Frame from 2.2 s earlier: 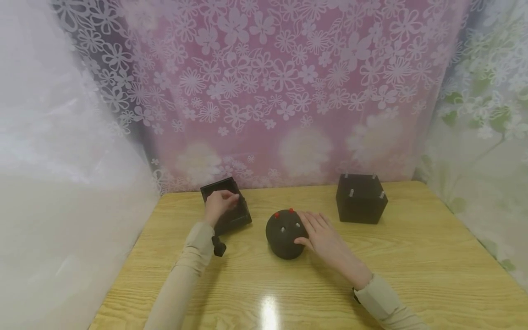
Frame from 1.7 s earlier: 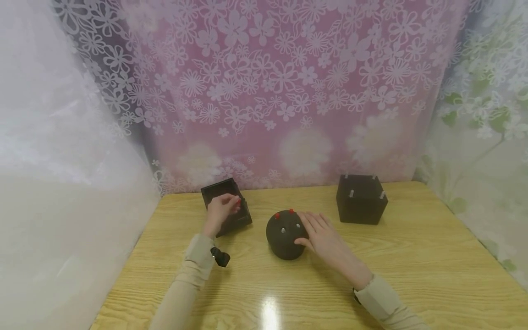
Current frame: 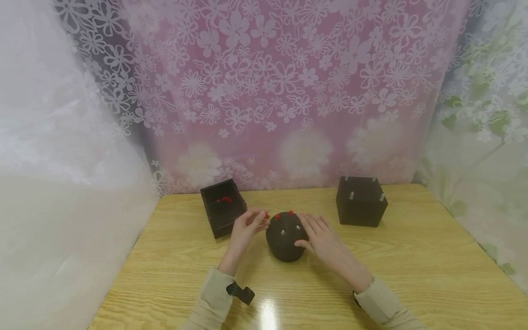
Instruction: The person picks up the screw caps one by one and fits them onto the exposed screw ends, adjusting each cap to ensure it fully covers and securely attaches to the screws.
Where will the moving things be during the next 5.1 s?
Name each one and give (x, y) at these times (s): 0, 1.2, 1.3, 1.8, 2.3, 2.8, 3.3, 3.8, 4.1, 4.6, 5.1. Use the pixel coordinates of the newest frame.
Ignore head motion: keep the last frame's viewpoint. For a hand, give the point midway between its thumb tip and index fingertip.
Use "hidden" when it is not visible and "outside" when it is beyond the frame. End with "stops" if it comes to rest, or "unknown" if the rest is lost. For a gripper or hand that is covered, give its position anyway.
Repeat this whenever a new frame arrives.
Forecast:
small red screw cap: (267, 217) (279, 223) (280, 224) (282, 227) stops
left hand: (272, 212) (285, 222) (286, 223) (288, 226) (288, 228) (289, 229) (271, 210) (245, 187) (235, 180) (235, 181) (235, 194)

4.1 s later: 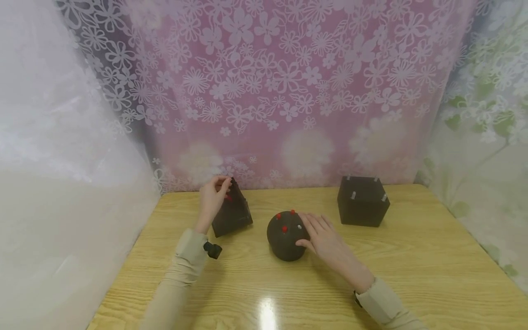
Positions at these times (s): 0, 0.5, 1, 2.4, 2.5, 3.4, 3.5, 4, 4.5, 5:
small red screw cap: hidden hidden hidden hidden hidden (239, 206) (239, 208) (248, 212) (256, 213) (266, 212)
left hand: (237, 179) (236, 180) (236, 192) (237, 203) (239, 204) (245, 207) (246, 207) (254, 209) (262, 211) (272, 211)

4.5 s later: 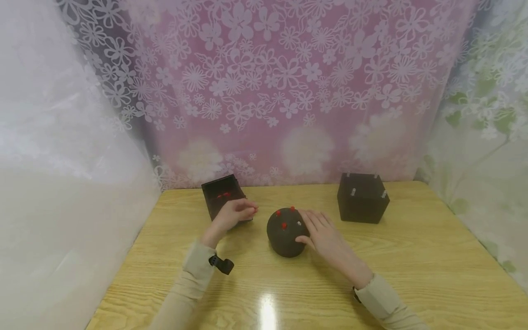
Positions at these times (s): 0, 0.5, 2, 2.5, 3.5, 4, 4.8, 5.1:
small red screw cap: (256, 210) (266, 209) (291, 211) (298, 216) stops
left hand: (262, 208) (272, 208) (296, 210) (304, 215) (305, 219) (306, 217) (281, 208) (279, 216)

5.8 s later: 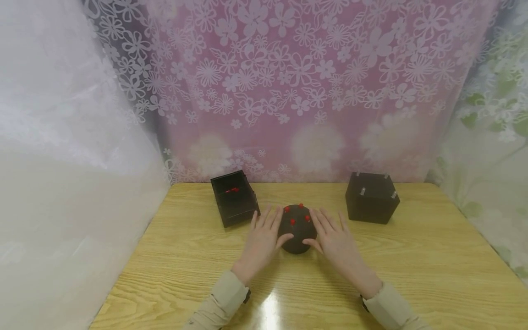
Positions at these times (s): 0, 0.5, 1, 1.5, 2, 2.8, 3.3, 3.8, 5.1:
black sphere with screws: (296, 229) (297, 225) (296, 221) (296, 215) (295, 210) (294, 205) (294, 201) (294, 197) (294, 196)
small red screw cap: (293, 222) (292, 217) (292, 212) (292, 207) (291, 202) (291, 195) (291, 192) (291, 189) (290, 187)
small red screw cap: (308, 217) (306, 214) (306, 209) (306, 205) (305, 199) (304, 193) (304, 190) (303, 186) (303, 185)
left hand: (292, 221) (293, 217) (293, 212) (292, 207) (292, 202) (291, 197) (291, 192) stops
right hand: (313, 226) (312, 222) (311, 216) (310, 212) (310, 207) (309, 200) (309, 197) (308, 194) (315, 198)

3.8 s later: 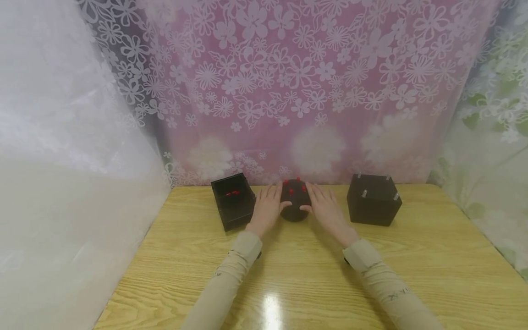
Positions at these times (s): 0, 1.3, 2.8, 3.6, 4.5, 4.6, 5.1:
black cube with screws: (373, 200) (373, 200) (375, 199) (374, 201) (371, 206) (370, 207) (368, 210)
left hand: (292, 191) (289, 194) (373, 193) (371, 194) (368, 199) (367, 200) (364, 203)
right hand: (309, 196) (316, 200) (394, 196) (393, 198) (389, 204) (389, 205) (387, 207)

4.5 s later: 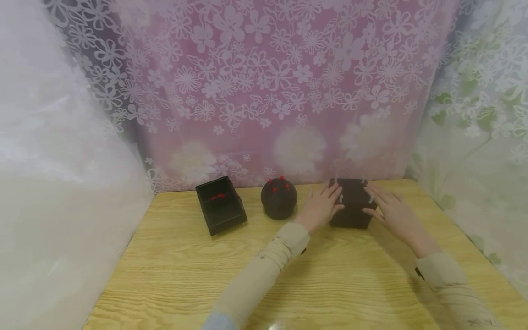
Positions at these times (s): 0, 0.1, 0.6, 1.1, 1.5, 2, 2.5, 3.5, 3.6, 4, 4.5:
black cube with screws: (351, 203) (351, 203) (348, 206) (346, 210) (345, 211) (343, 213) (339, 216) (330, 219) (329, 220) (325, 221) (321, 223)
right hand: (368, 199) (368, 200) (366, 203) (362, 207) (361, 208) (359, 210) (356, 213) (349, 217) (348, 217) (343, 218) (340, 220)

